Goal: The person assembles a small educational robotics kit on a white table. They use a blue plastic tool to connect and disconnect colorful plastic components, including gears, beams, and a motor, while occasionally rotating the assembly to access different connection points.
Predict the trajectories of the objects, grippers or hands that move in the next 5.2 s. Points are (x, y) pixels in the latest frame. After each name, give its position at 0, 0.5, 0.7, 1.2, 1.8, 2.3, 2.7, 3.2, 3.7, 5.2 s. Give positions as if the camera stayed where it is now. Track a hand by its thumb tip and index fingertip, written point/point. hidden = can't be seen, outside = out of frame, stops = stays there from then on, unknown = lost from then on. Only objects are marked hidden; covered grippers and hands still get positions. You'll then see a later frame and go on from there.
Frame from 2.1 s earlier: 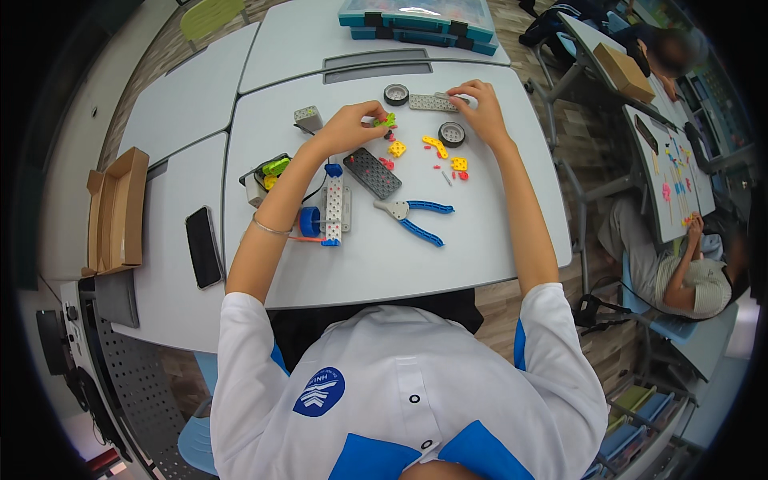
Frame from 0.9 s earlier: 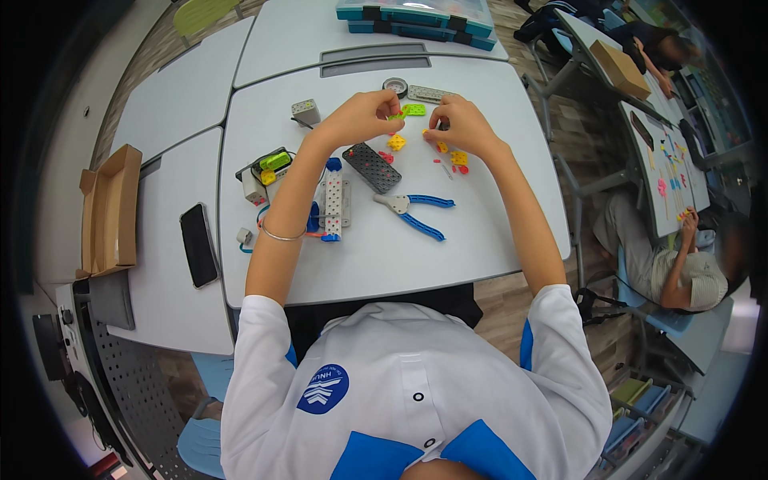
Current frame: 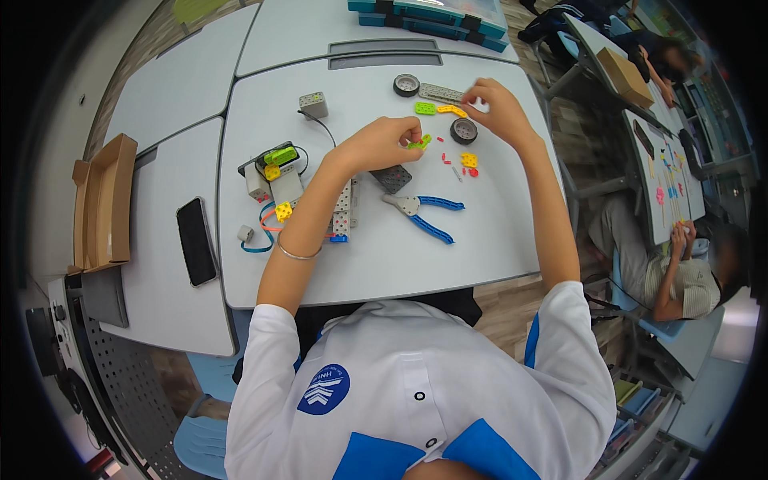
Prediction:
green bent beam: (420, 143) (409, 119) (406, 118) (388, 138) stops
yellow cube block: (469, 160) (471, 159) (463, 147) (448, 162) (449, 136) (388, 105) hidden hidden hidden hidden
black wheel with gray hub: (463, 131) (463, 131) (463, 131) (463, 131) (463, 131) (466, 129) (466, 129) (465, 130) (466, 129) (408, 78)
left hand: (420, 154)/(413, 143) (407, 131)/(397, 123) (403, 132)/(392, 123) (385, 143)/(381, 132) (443, 131)/(444, 126) (389, 96)/(398, 102) (400, 126)/(382, 129) (399, 126)/(400, 117) (398, 125)/(395, 121) (398, 113)/(396, 108)
right hand: (466, 113)/(467, 107) (473, 165)/(472, 147) (467, 158)/(465, 143) (460, 167)/(442, 149) (467, 132)/(443, 125) (461, 137)/(465, 124) (446, 141)/(445, 132) (465, 139)/(465, 134) (455, 149)/(457, 136) (427, 94)/(430, 71)

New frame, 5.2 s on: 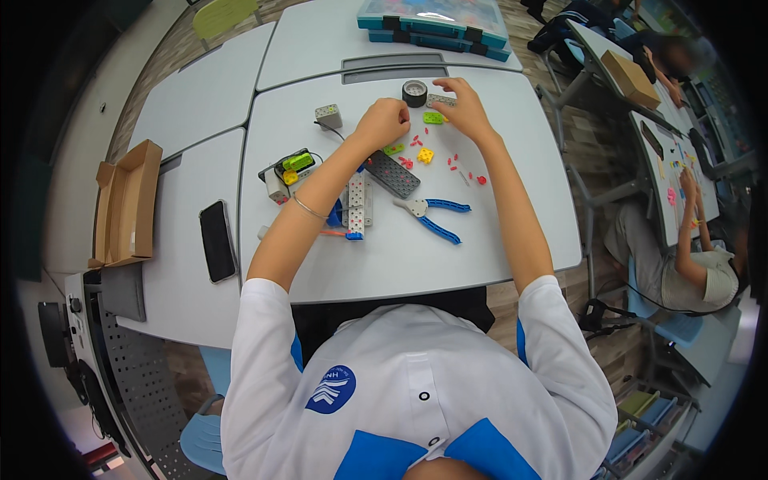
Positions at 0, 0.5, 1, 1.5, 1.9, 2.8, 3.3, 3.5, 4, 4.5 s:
blue-handled pliers: (428, 212) (428, 212) (428, 212) (428, 212) (428, 212) (475, 207) (477, 198) (476, 200) (474, 206) (461, 205)
small red round connector: (481, 180) (481, 180) (452, 158) (436, 143) (436, 147) (452, 147) (463, 147) (465, 147) (469, 156) (452, 162)
left hand: (407, 125)/(405, 120) (401, 124)/(397, 115) (398, 153)/(391, 141) (398, 142)/(391, 137) (397, 141)/(391, 136) (453, 143)/(453, 139) (461, 135)/(465, 138) (465, 136)/(469, 138) (467, 150)/(472, 148) (446, 155)/(453, 151)
right hand: (433, 105)/(435, 84) (481, 188)/(480, 171) (451, 166)/(450, 154) (434, 150)/(432, 135) (444, 187)/(448, 160) (477, 217)/(471, 203) (479, 209)/(469, 187) (480, 210)/(466, 190) (491, 213)/(458, 198) (465, 211)/(450, 206)

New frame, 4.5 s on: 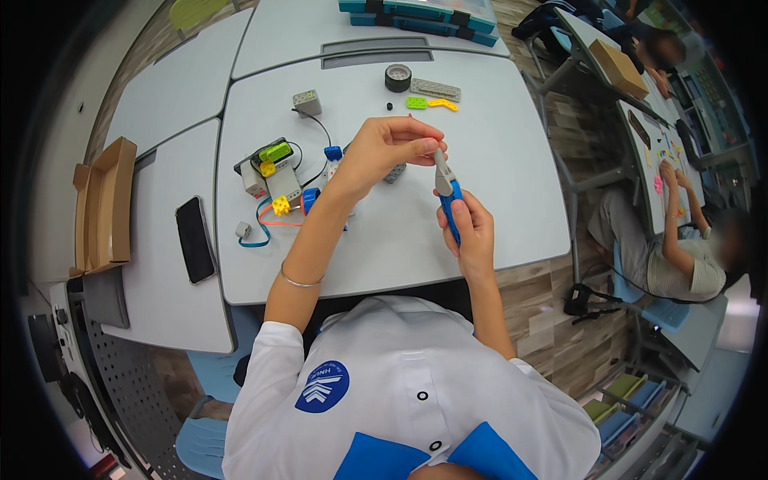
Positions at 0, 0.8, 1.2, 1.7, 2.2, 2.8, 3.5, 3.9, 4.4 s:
blue-handled pliers: (449, 193) (452, 191) (450, 186) (468, 241) (449, 222) (433, 201) (431, 202) (433, 201) (454, 195)
green bent beam: (390, 133) (390, 133) (390, 133) (390, 133) (390, 133) (390, 133) (390, 133) (388, 131) (418, 130)
small red round connector: (440, 149) (435, 144) (439, 145) (471, 212) (440, 170) (424, 108) (469, 125) stops
left hand: (433, 141)/(440, 136) (430, 135)/(432, 128) (431, 137)/(434, 128) (460, 236)/(472, 198) (431, 177)/(434, 146) (424, 111)/(428, 102) (428, 117)/(439, 108) (390, 141)/(390, 130) (424, 144)/(428, 131)
right hand: (453, 199)/(436, 194) (468, 189)/(439, 198) (456, 201)/(446, 198) (445, 253)/(479, 213) (445, 250)/(451, 204) (430, 216)/(448, 192) (427, 218)/(445, 191) (427, 218)/(445, 191) (444, 208)/(459, 184)

